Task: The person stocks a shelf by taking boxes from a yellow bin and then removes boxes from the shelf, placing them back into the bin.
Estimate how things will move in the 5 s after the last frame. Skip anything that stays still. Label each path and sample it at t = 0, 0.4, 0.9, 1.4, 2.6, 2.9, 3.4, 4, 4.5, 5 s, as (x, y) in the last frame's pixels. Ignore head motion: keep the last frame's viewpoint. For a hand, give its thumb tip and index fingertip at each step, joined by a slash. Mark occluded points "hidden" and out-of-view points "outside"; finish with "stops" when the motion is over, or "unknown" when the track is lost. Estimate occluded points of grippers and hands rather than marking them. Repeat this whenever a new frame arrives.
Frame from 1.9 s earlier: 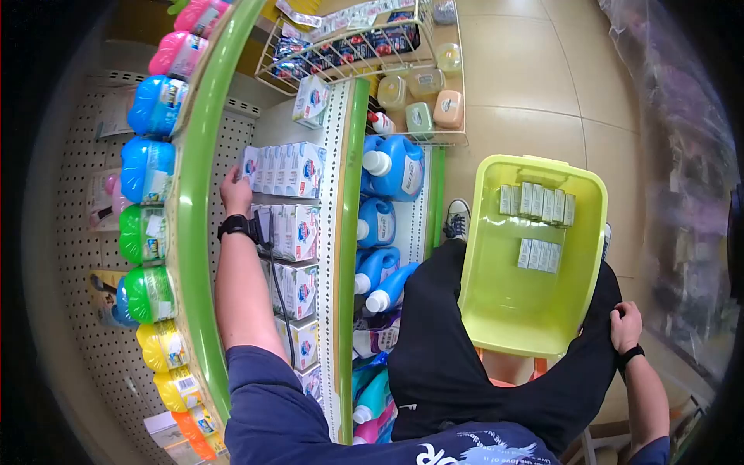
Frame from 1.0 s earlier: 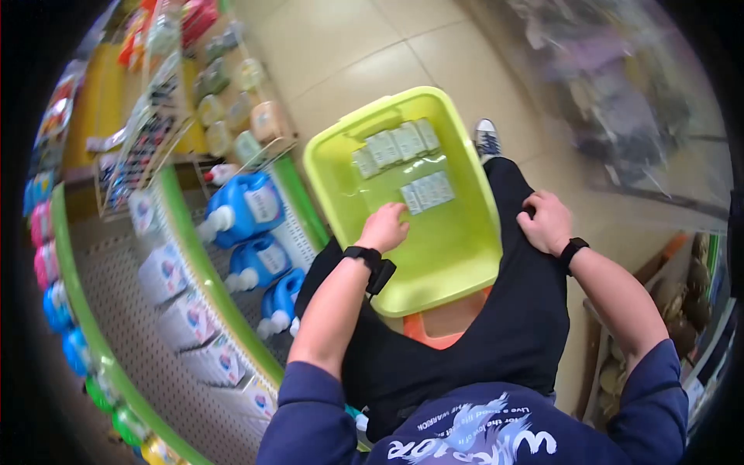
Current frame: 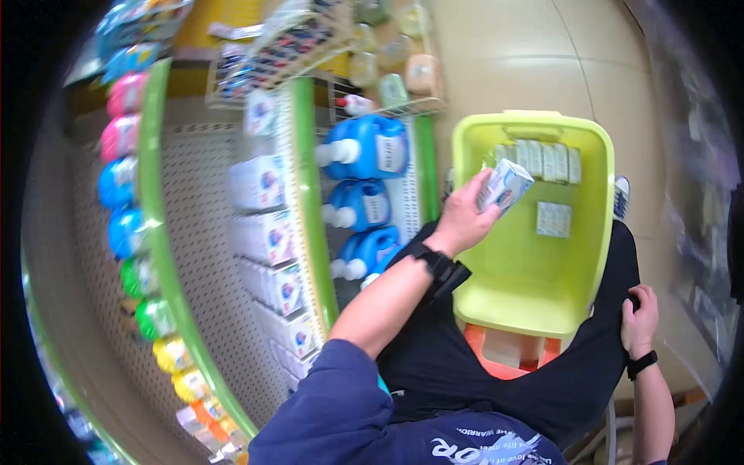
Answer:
white and blue soap box: (506, 186) (184, 195) (226, 188) stops
white and blue soap box: (543, 219) (543, 219) (543, 219) (543, 219) (541, 215) (540, 218) (541, 214) (540, 214) (220, 213) (210, 198)
left hand: (491, 207)/(485, 173) (202, 202)/(179, 193) (226, 196)/(221, 187) (224, 189)/(229, 186) (551, 225)/(540, 215) (534, 225)/(521, 214) (545, 223)/(536, 207) (533, 216)/(528, 210) (227, 233)/(209, 221) (207, 208)/(204, 204)

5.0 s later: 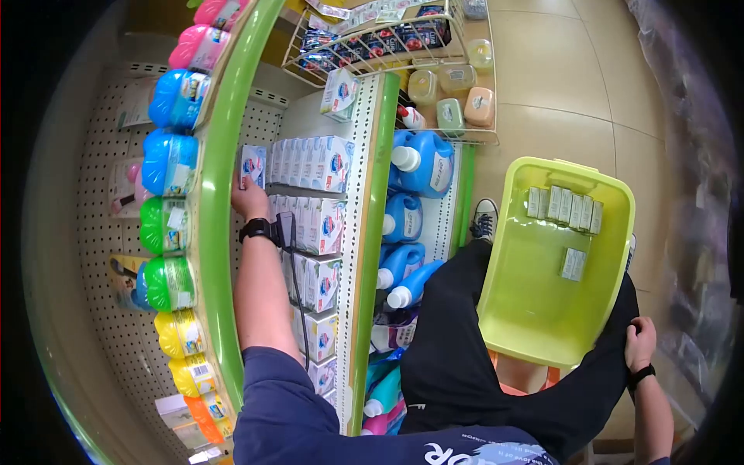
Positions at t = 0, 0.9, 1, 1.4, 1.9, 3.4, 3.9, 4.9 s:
white and blue soap box: (251, 166) (261, 160) (261, 161) (262, 160) (363, 163) hidden hidden hidden
white and blue soap box: (568, 263) (568, 263) (568, 263) (568, 263) (568, 263) (266, 179) (263, 158) (266, 158)
left hand: (245, 176)/(242, 171) (261, 170)/(257, 166) (261, 170)/(256, 166) (263, 170)/(248, 168) (556, 278)/(566, 258) (259, 199)/(247, 188) (260, 169)/(246, 167) (556, 307)/(565, 289)

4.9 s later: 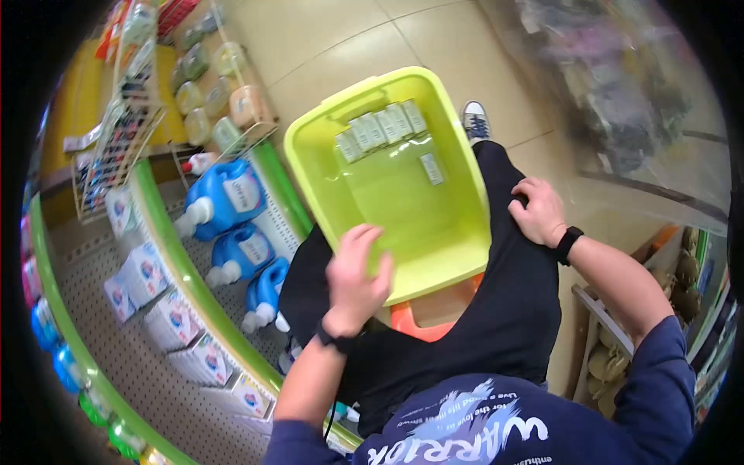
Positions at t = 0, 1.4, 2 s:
white and blue soap box: (431, 169) (109, 324) (113, 301)
left hand: (380, 252)/(372, 230) (129, 330)/(109, 331) (123, 308)/(113, 311)

